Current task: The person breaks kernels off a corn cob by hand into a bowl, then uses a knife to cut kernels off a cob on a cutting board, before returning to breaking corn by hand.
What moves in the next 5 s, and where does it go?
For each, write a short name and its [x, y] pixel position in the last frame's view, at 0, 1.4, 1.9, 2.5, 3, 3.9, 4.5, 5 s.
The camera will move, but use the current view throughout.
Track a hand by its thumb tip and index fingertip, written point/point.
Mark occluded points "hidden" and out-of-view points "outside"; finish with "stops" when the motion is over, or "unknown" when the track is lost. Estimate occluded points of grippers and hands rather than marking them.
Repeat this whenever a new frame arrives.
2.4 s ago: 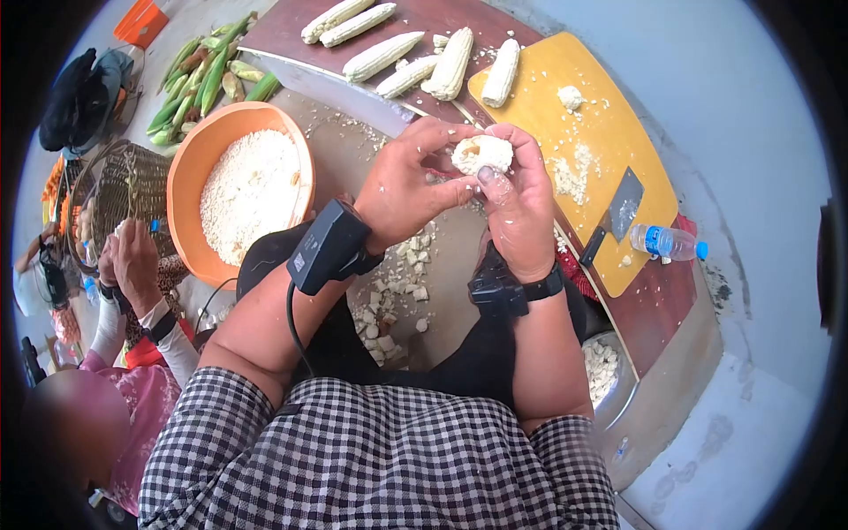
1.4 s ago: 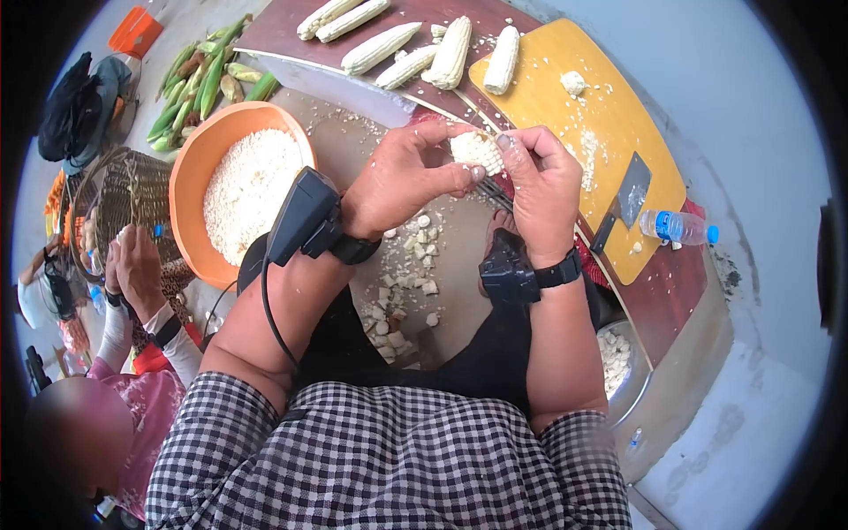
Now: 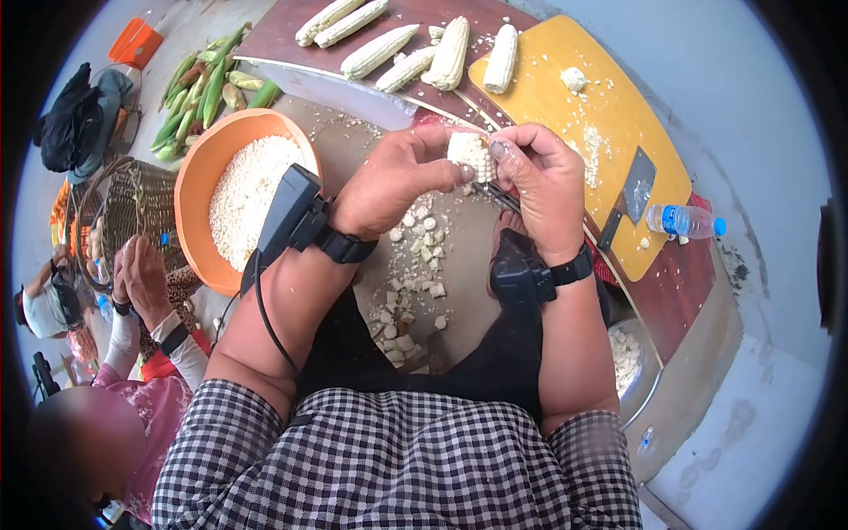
short white corn cob piece: [472, 156] [465, 150] [455, 131] [470, 149] [458, 137] [455, 131] [446, 127] [458, 138]
left hand: [469, 173]/[481, 145] [465, 165]/[472, 149] [454, 151]/[460, 115] [470, 168]/[479, 133] [457, 154]/[465, 120] [435, 136]/[459, 120] [440, 141]/[445, 110] [459, 165]/[462, 117]
right hand: [501, 147]/[495, 136] [487, 152]/[489, 166] [489, 177]/[489, 157] [497, 145]/[493, 148] [493, 165]/[489, 155] [532, 143]/[524, 159] [486, 149]/[482, 149] [488, 152]/[484, 159]

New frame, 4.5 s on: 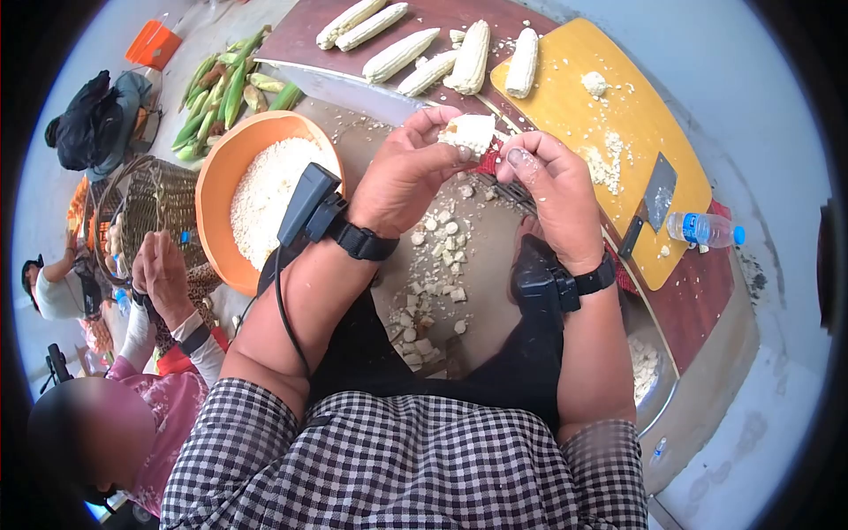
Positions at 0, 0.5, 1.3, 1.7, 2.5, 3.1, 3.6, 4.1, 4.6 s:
short white corn cob piece: [469, 134] [481, 145] [491, 153] [495, 144] [483, 141] [493, 153] [499, 145] [491, 147] [479, 135]
left hand: [463, 148]/[468, 116] [482, 172]/[485, 124] [476, 182]/[504, 114] [494, 181]/[500, 111] [478, 167]/[488, 112] [484, 187]/[504, 121] [500, 188]/[502, 118] [493, 173]/[491, 122] [489, 159]/[486, 116]
right hand: [509, 157]/[504, 156] [510, 159]/[507, 167] [528, 147]/[502, 136] [528, 144]/[513, 129] [542, 153]/[535, 166] [533, 145]/[507, 138] [526, 156]/[519, 125] [522, 148]/[514, 139] [518, 132]/[507, 131]

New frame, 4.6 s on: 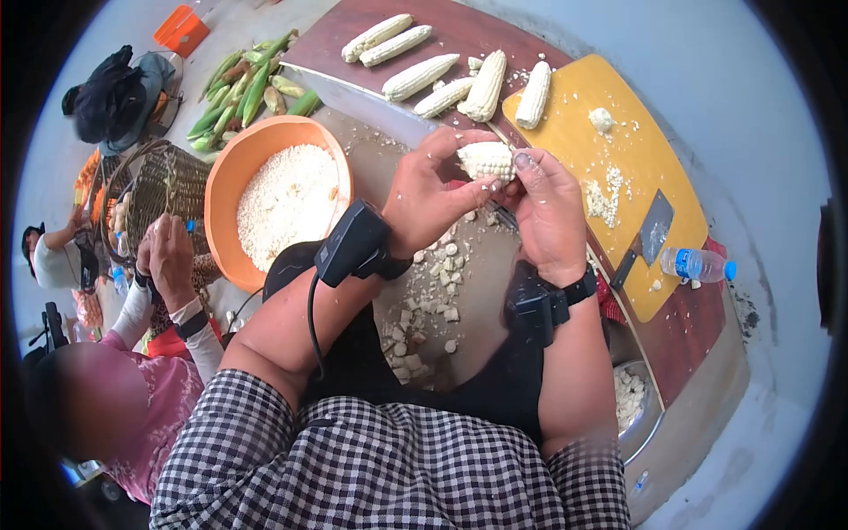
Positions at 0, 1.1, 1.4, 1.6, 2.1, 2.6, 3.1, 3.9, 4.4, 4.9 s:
short white corn cob piece: [486, 160] [435, 162] [420, 153] [430, 156] [431, 172] [434, 175] [417, 170] [441, 162] [453, 161] [389, 188]
left hand: [493, 183]/[494, 143] [450, 182]/[442, 145] [428, 172]/[434, 134] [429, 166]/[443, 137] [463, 179]/[461, 174] [462, 187]/[460, 185] [450, 180]/[452, 174] [442, 179]/[457, 137] [459, 182]/[457, 142] [400, 205]/[393, 170]
right hand: [521, 161]/[511, 159] [495, 161]/[487, 158] [493, 167]/[480, 164] [495, 162]/[481, 160] [486, 170]/[475, 169] [480, 176]/[472, 181] [497, 168]/[486, 168] [488, 166]/[477, 173] [482, 159]/[473, 158] [422, 182]/[415, 182]

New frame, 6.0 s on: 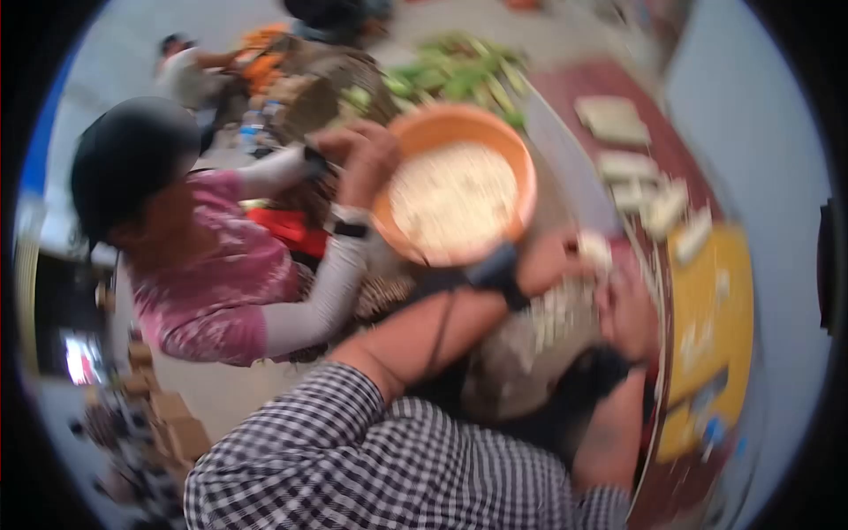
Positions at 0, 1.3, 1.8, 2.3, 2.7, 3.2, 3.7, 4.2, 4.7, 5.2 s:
short white corn cob piece: [595, 250] [586, 220] [590, 252] [585, 245] [589, 248] [592, 252] [593, 252] [595, 260] stops
small clump of corn kernels: hidden [624, 252] [617, 259] [612, 250] [616, 253] [617, 255] [614, 253] [613, 257] [618, 269] [618, 265]
left hand: [595, 273]/[603, 249] [597, 238]/[596, 219] [611, 252]/[609, 252] [608, 250]/[607, 250] [612, 253]/[611, 255] [617, 259]/[611, 258] [615, 262]/[611, 260] [615, 265]/[613, 269] [612, 275]/[610, 274] [616, 275]/[611, 272]
right hand: [613, 272]/[608, 260] [634, 251]/[627, 243] [627, 254]/[620, 249] [619, 259]/[617, 246] [624, 263]/[622, 251] [626, 262]/[626, 256] [623, 261]/[625, 254] [619, 266]/[619, 263] [621, 271]/[621, 267] [635, 268]/[625, 269]

